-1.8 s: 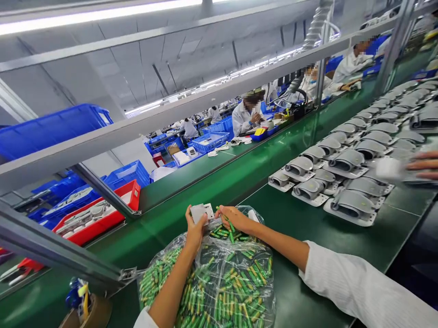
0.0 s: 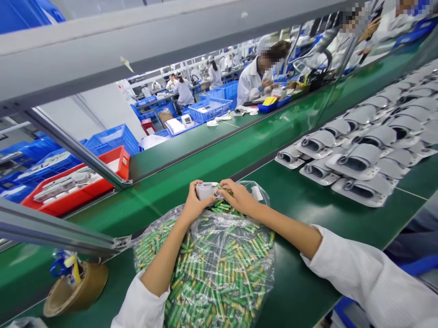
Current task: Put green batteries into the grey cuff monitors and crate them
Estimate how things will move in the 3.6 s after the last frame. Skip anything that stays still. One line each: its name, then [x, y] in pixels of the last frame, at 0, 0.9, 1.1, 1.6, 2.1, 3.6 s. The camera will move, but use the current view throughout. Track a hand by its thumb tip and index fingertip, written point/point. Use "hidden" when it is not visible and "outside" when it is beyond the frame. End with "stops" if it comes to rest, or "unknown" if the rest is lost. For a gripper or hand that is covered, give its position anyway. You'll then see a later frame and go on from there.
right hand: [219, 190]/[218, 187] [221, 187]/[216, 185] [218, 190]/[215, 187] [218, 192]/[220, 195] [220, 191]/[219, 195] [219, 201]/[215, 200]

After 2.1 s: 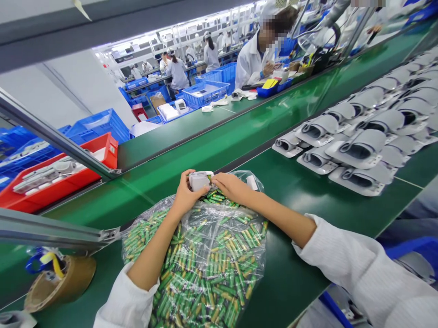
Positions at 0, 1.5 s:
right hand: [213, 181]/[211, 186] [210, 192]/[207, 190]

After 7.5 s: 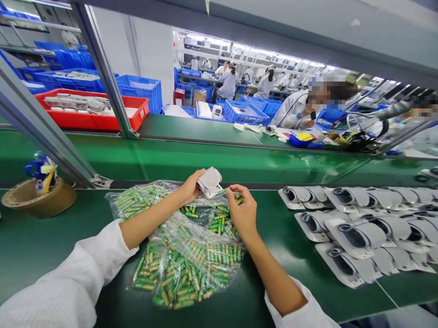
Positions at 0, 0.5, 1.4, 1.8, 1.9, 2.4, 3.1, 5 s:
grey cuff monitor: [210, 182] [211, 188] [207, 179] [209, 182] [209, 183] [209, 182] [210, 183] outside
green battery: [225, 190] [212, 198] [211, 187] [213, 191] [213, 192] hidden hidden hidden
green battery: hidden hidden [232, 197] [228, 191] [226, 192] [215, 192] hidden hidden
right hand: [229, 190]/[230, 188] [220, 196]/[217, 197] [230, 201]/[224, 188] [225, 192]/[227, 188] [224, 192]/[225, 189] [218, 191]/[217, 189] [210, 194]/[215, 191] outside

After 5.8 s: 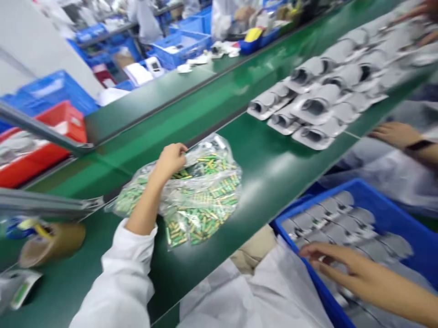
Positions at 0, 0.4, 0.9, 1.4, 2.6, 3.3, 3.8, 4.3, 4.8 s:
grey cuff monitor: [262, 107] [262, 107] [262, 107] [250, 102] [193, 129] [186, 133] [192, 128] [194, 128] [198, 127]
green battery: hidden hidden hidden hidden hidden hidden [218, 130] [210, 124] [203, 134]
left hand: [181, 160]/[186, 155] [185, 169]/[190, 164] [226, 116]/[227, 110] [255, 102]/[243, 100] [192, 134]/[187, 125] [185, 129]/[186, 127] [194, 142]/[187, 125] stops

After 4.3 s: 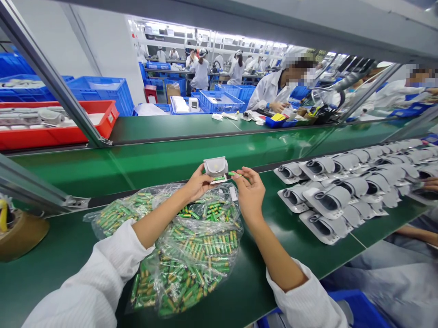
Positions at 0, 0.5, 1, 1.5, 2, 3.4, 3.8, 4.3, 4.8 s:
green battery: [233, 173] [222, 179] [223, 180] [224, 182] [219, 184] hidden hidden hidden hidden
right hand: [236, 173]/[241, 168] [228, 181]/[222, 178] [217, 187]/[214, 181] [219, 187]/[221, 185] [220, 185]/[225, 181] [224, 192]/[218, 187] [223, 191]/[216, 178] [226, 177]/[223, 181] [223, 180]/[220, 172]

